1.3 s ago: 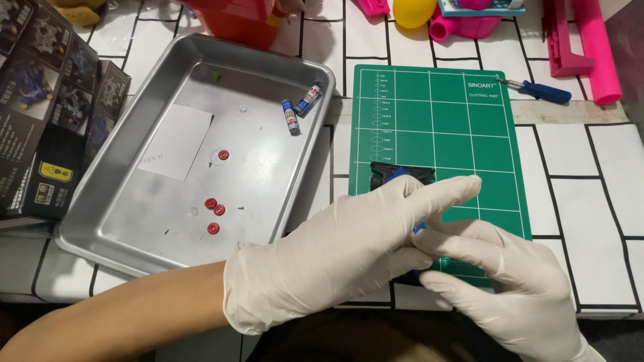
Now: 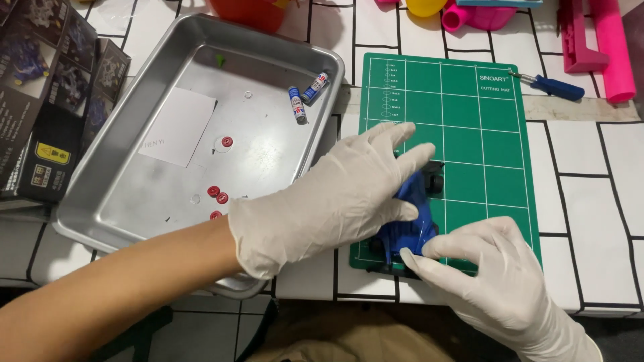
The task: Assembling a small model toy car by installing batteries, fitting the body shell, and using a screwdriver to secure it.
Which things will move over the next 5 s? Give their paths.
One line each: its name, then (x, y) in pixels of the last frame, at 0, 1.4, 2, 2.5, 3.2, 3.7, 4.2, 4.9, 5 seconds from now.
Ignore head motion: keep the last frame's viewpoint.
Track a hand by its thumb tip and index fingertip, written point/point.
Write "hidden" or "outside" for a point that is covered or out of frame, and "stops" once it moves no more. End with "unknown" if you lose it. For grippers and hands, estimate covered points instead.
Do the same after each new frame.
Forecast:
red guide roller: (213, 191) (213, 191) (213, 191) (213, 191) (213, 191) (287, 171) (362, 152) (384, 154) (383, 155)
left hand: (412, 216)/(427, 145) (415, 207)/(420, 152) (416, 207)/(419, 150) (423, 201)/(420, 139) (182, 198)/(217, 193) (203, 189)/(229, 207) (360, 146)/(381, 145) (374, 158)/(394, 154) (371, 162)/(392, 156)
right hand: (415, 256)/(405, 250) (431, 254)/(409, 252) (414, 269)/(412, 256) (449, 266)/(450, 248) (504, 172)/(489, 143) (503, 166)/(490, 144) (470, 148)/(460, 133) (467, 156)/(453, 149) (468, 156)/(454, 149)

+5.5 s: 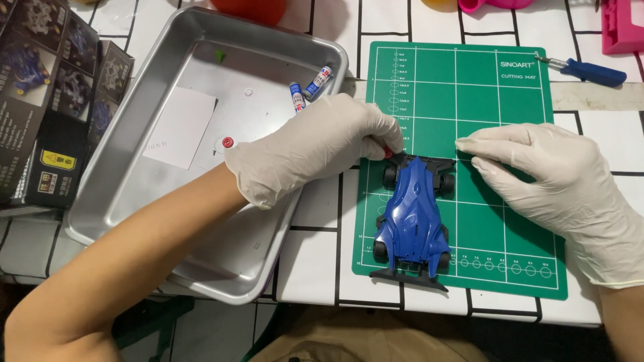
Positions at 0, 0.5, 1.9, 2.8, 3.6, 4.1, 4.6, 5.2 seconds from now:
red guide roller: (227, 142) (227, 142) (435, 157) (466, 168) (460, 169) stops
red guide roller: (224, 198) (224, 198) (224, 198) (224, 198) (224, 198) (224, 198) (224, 198) (269, 208)
left hand: (377, 153)/(395, 151) (379, 157)/(398, 158) (433, 155)/(449, 134) (435, 184)/(434, 138) (429, 183)/(431, 157) (362, 148)/(365, 136) (210, 208)/(235, 194) (218, 186)/(234, 189)
right hand: (475, 157)/(463, 147) (476, 156)/(463, 147) (462, 168)/(495, 123) (465, 168)/(465, 120) (463, 166)/(452, 128) (491, 163)/(496, 100) (503, 164)/(504, 104) (503, 162)/(503, 108)

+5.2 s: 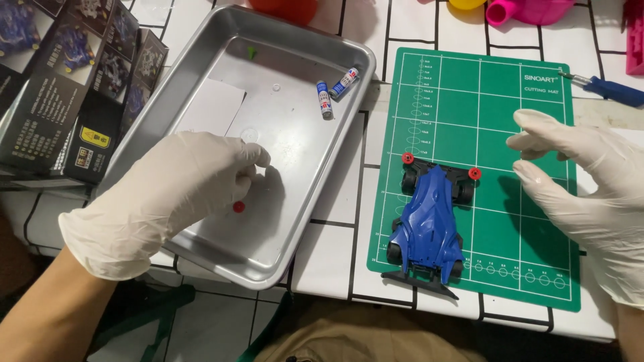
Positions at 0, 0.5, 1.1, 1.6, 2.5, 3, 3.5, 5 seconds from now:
red guide roller: (291, 196) (339, 205) (463, 273) (458, 296) (460, 290) (457, 287) (459, 282) (459, 282)
red guide roller: (238, 207) (238, 207) (238, 207) (238, 207) (238, 207) (238, 207) hidden (382, 262)
left hand: (238, 171)/(252, 176) (325, 206)/(366, 159) (463, 259)/(485, 208) (434, 270)/(457, 237) (434, 257)/(461, 224) (434, 257)/(460, 225) (255, 204)/(262, 198) (364, 251)/(421, 238)
right hand: (518, 165)/(521, 113) (467, 218)/(484, 186) (462, 285)/(476, 274) (465, 303)/(468, 299) (467, 290)/(472, 284) (461, 287)/(466, 278) (491, 287)/(505, 260) (495, 206)/(501, 189)

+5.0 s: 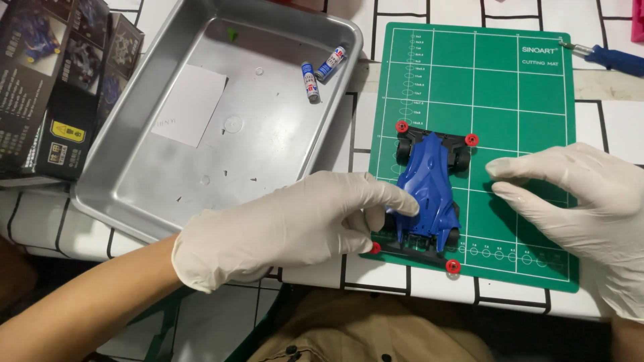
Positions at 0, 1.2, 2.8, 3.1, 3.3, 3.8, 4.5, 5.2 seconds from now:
blue-handled screwdriver: (609, 57) (609, 57) (609, 57) (609, 57) (607, 60) (629, 17) (578, 65) (568, 66)
tiny dark screw: (254, 179) (254, 179) hidden hidden (262, 148) (342, 130) (465, 103) (462, 107)
left hand: (354, 236)/(414, 221) (371, 248)/(396, 204) (253, 179)/(263, 188) (258, 174)/(253, 178) (255, 159)/(268, 167) (455, 116)/(459, 113) (454, 103)/(460, 97) (455, 108)/(459, 99)

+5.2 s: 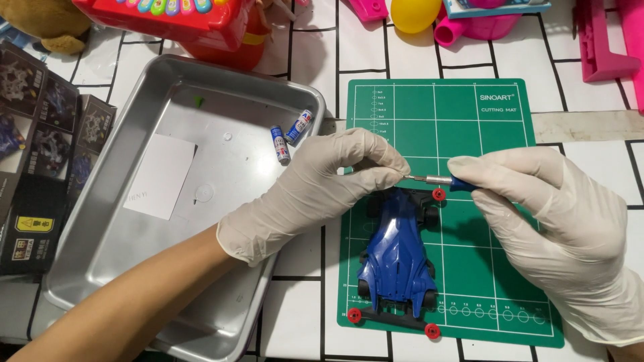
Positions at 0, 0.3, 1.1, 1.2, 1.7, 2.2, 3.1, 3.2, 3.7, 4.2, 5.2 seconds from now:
blue-handled screwdriver: (466, 183) (465, 184) (459, 187) (458, 188) (450, 190) (429, 192) (438, 188) (431, 188) (424, 187) stops
tiny dark screw: (406, 176) (407, 175) (406, 176) (406, 176) hidden hidden (424, 176) (427, 176) (441, 186) (438, 192) (438, 193)
left hand: (400, 179)/(401, 171) (398, 178)/(401, 173) (398, 176)/(399, 173) (398, 176)/(399, 173) (397, 177)/(400, 175) (397, 185)/(395, 186) (400, 189)/(407, 170) (403, 200)/(407, 172) (406, 213)/(406, 180) stops
right hand: (479, 180)/(463, 166) (478, 179)/(463, 166) (475, 177)/(455, 170) (475, 175)/(453, 170) (467, 181)/(447, 175) (463, 185)/(445, 181) (492, 180)/(518, 115) (497, 181)/(527, 107) (496, 185)/(512, 121) (487, 192)/(494, 128) (483, 198)/(487, 138)

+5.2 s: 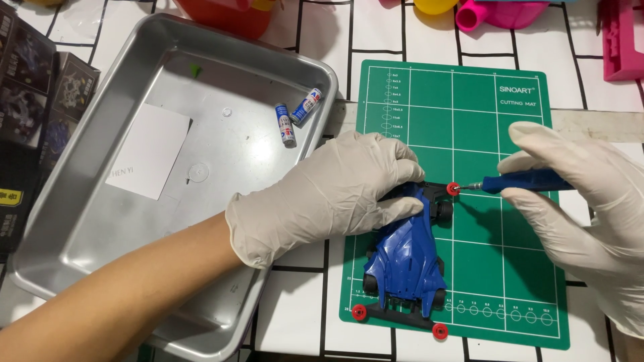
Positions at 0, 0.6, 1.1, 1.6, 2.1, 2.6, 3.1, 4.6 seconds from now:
blue-handled screwdriver: (515, 182) (509, 186) (495, 179) (491, 165) (489, 181) (491, 188) (488, 185) (500, 180)
left hand: (418, 207)/(417, 178) (418, 208)/(416, 179) (418, 208)/(415, 182) (418, 209)/(413, 178) (417, 211)/(409, 181) (420, 211)/(408, 181) (422, 209)/(413, 178) (305, 113)/(300, 82)
right hand: (505, 196)/(517, 131) (498, 202)/(508, 132) (499, 193)/(478, 124) (473, 184)/(481, 151) (484, 192)/(472, 173) (482, 199)/(475, 181) (485, 194)/(488, 178) (511, 188)/(479, 158)

